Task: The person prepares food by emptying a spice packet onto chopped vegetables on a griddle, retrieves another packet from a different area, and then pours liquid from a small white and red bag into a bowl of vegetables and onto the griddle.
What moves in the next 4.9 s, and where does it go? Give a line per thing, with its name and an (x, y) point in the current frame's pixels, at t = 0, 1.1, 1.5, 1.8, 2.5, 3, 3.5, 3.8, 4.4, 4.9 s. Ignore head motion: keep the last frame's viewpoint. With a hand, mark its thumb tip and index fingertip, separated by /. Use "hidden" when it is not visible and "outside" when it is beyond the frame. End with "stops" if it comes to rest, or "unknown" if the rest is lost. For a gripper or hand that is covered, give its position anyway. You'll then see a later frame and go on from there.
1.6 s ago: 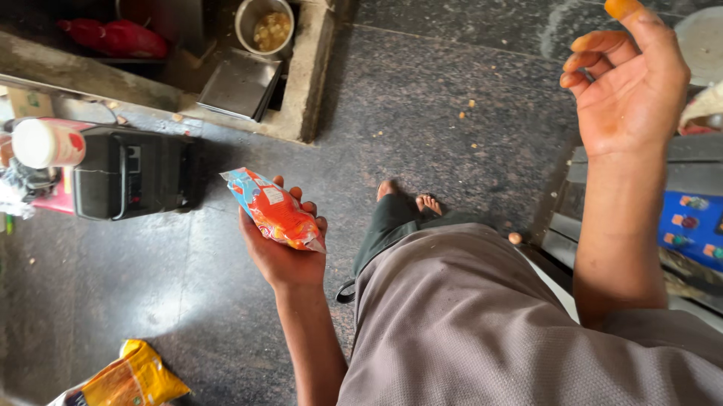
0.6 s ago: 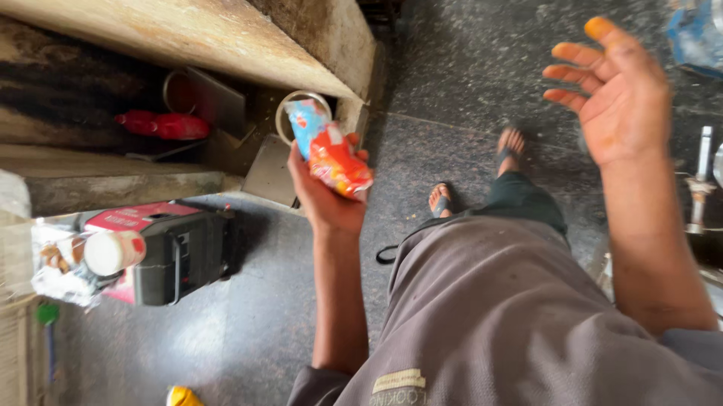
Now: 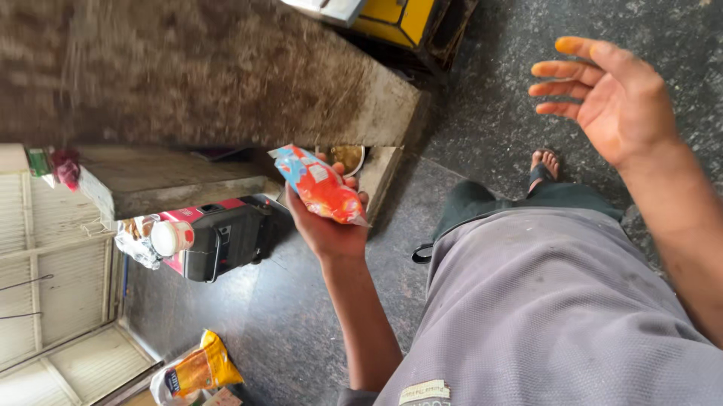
orange and blue salt packet: (319, 186) outside outside outside outside outside hidden hidden hidden hidden
left hand: (287, 180)/(318, 156) outside outside outside outside outside unknown

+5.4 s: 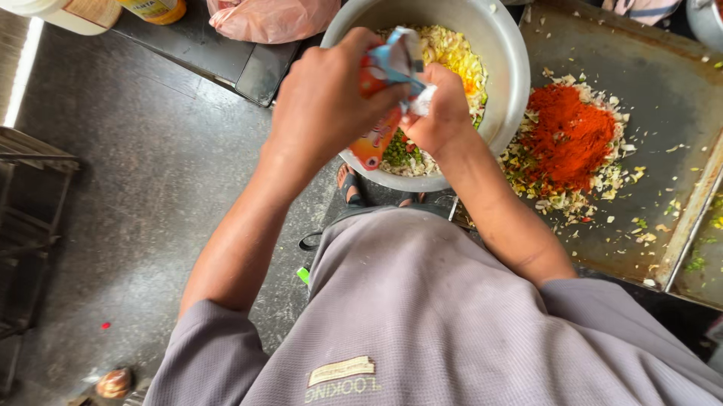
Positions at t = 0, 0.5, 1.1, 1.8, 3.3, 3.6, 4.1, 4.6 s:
orange and blue salt packet: (386, 92) (437, 84) (497, 110) (393, 84) (315, 152) (318, 158) (338, 157) (341, 166)
left hand: (408, 93)/(372, 46) (461, 87)/(425, 36) (529, 82)/(484, 45) (377, 49)/(382, 59) (285, 143)/(323, 136) (292, 148)/(329, 143) (314, 145)/(349, 142) (317, 156)/(360, 152)
right hand: (419, 68)/(405, 67) (433, 53)/(412, 46) (440, 51)/(432, 54) (434, 33)/(410, 35) outside outside/(466, 1) outside (704, 49)/(692, 42)

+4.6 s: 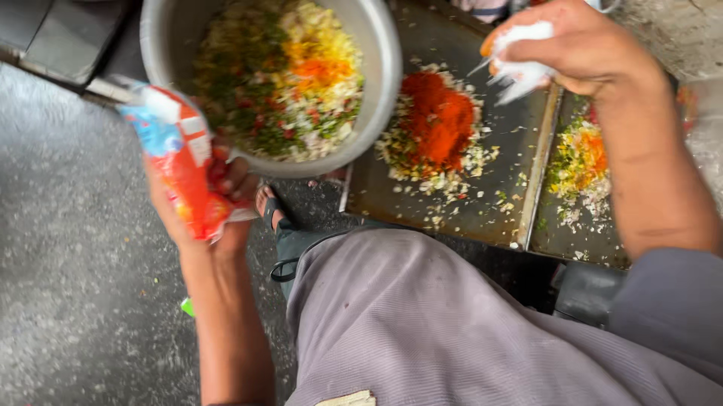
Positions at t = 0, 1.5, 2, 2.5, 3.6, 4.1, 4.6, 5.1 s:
orange and blue salt packet: (181, 158) (347, 263) (421, 219) (472, 211) (489, 208) (477, 218) (470, 220) (450, 217)
left hand: (144, 147)/(204, 139) (326, 248)/(351, 214) (397, 202)/(433, 203) (456, 185)/(482, 200) (474, 182)/(485, 182) (459, 199)/(470, 193) (450, 204)/(459, 195) (430, 204)/(441, 192)

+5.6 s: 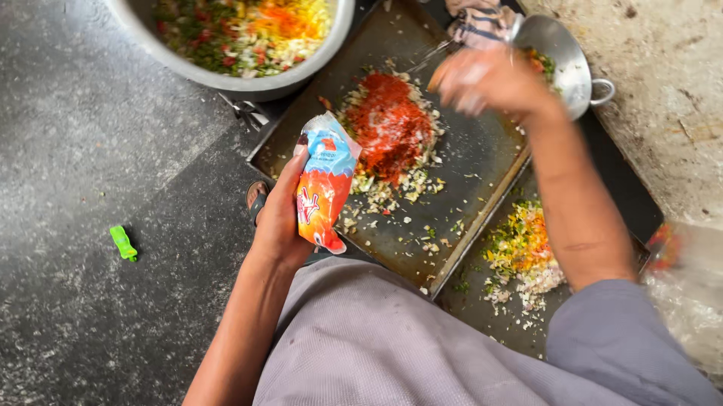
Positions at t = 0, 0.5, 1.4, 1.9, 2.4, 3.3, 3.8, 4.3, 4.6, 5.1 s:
orange and blue salt packet: (325, 182) (204, 157) (143, 38) outside outside outside outside outside outside outside
left hand: (298, 154)/(323, 154) (169, 135)/(210, 146) outside outside outside outside outside outside outside outside
right hand: (448, 80)/(439, 78) (446, 25)/(435, 30) outside outside outside outside outside outside outside outside

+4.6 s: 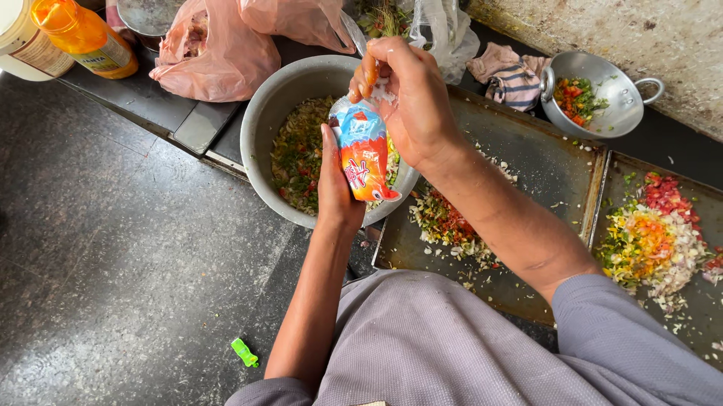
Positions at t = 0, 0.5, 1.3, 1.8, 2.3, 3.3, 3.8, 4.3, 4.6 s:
orange and blue salt packet: (363, 151) (380, 150) (238, 212) (197, 213) (185, 184) (223, 193) (203, 227) (198, 241) (245, 208)
left hand: (321, 129)/(355, 118) (339, 126)/(378, 117) (193, 214)/(257, 215) (158, 224)/(219, 217) (137, 181)/(187, 159) (176, 183)/(224, 157) (160, 219)/(212, 204) (158, 235)/(196, 204) (195, 193)/(248, 182)
right hand: (381, 43)/(375, 77) (437, 40)/(430, 71) (546, 159)/(548, 159) (376, 165)/(373, 150) (378, 171)/(374, 160) (528, 148)/(537, 139) (373, 171)/(365, 157) (414, 139)/(411, 125) (476, 185)/(480, 169)

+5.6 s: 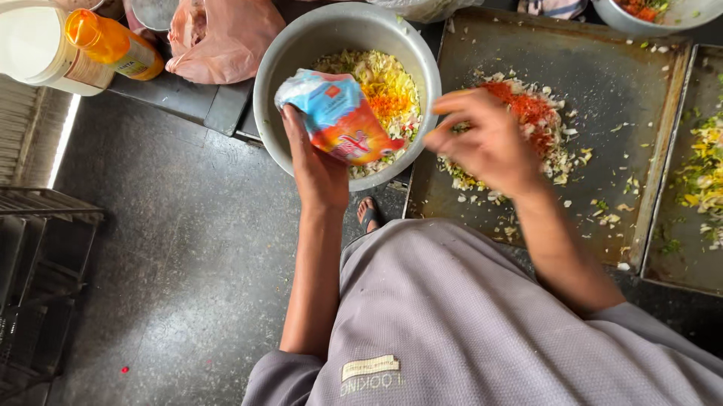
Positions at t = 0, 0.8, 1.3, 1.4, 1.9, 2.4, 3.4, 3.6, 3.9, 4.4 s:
orange and blue salt packet: (337, 117) outside hidden hidden hidden hidden hidden (519, 27) hidden hidden
left hand: (283, 117)/(304, 88) (302, 126)/(303, 94) (233, 219)/(234, 190) (239, 208)/(250, 177) (519, 72)/(528, 82) (548, 64)/(532, 71) unknown
right hand: (436, 142)/(435, 109) outside unknown

